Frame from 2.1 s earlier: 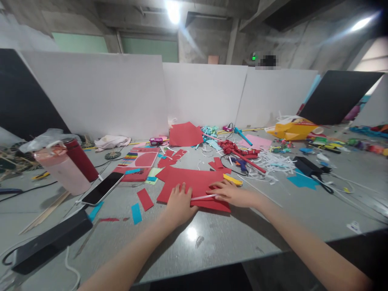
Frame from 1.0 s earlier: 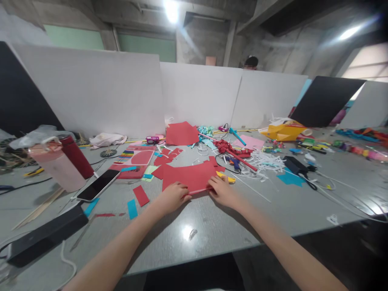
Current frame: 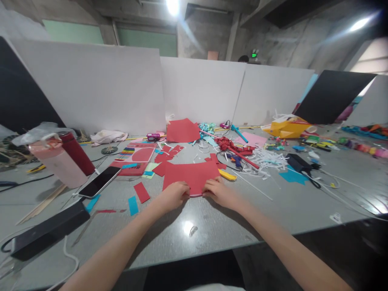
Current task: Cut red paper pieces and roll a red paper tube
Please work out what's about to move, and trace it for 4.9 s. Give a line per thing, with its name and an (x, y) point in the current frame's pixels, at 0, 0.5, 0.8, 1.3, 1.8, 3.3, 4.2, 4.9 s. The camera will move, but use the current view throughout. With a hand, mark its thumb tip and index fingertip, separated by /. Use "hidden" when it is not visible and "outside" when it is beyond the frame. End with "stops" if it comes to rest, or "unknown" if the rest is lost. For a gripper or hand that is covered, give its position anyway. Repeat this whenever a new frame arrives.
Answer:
left hand: (186, 195)/(188, 200) (186, 194)/(187, 198) (186, 193)/(188, 196) (184, 192)/(189, 196) (183, 192)/(187, 195) (181, 192)/(185, 194) (182, 192)/(188, 191) (184, 193)/(189, 193)

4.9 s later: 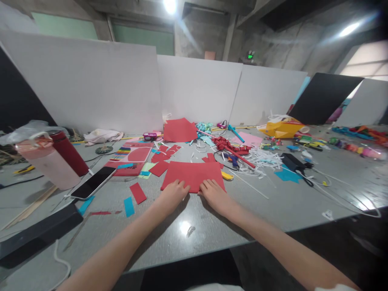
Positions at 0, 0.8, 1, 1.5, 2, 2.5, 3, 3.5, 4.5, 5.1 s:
left hand: (181, 193)/(186, 193) (183, 194)/(187, 192) (184, 194)/(188, 193) (186, 194)/(189, 193) (186, 193)/(189, 192) (186, 194)/(189, 194) (184, 195)/(188, 196) (192, 195)/(189, 198) (187, 187)/(192, 181) (188, 198)/(190, 197)

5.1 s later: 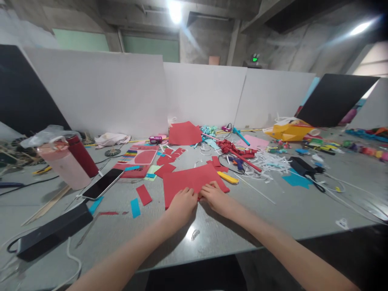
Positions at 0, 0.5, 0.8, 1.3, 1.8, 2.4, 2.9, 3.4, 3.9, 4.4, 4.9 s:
left hand: (192, 201)/(194, 200) (184, 205)/(190, 204) (186, 205)/(192, 203) (188, 206)/(194, 204) (189, 205)/(195, 201) (188, 205)/(194, 204) (194, 205)/(197, 202) (192, 200)/(199, 197) (193, 199)/(199, 195) (192, 198)/(197, 198) (190, 196)/(193, 199)

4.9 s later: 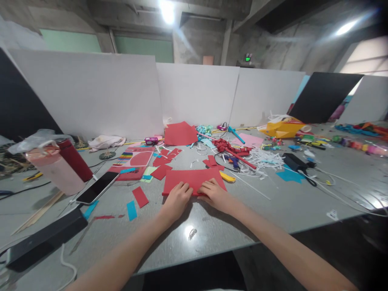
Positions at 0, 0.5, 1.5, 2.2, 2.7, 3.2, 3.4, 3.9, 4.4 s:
left hand: (187, 196)/(190, 198) (187, 197)/(191, 198) (192, 194)/(195, 192) (191, 197)/(187, 198) stops

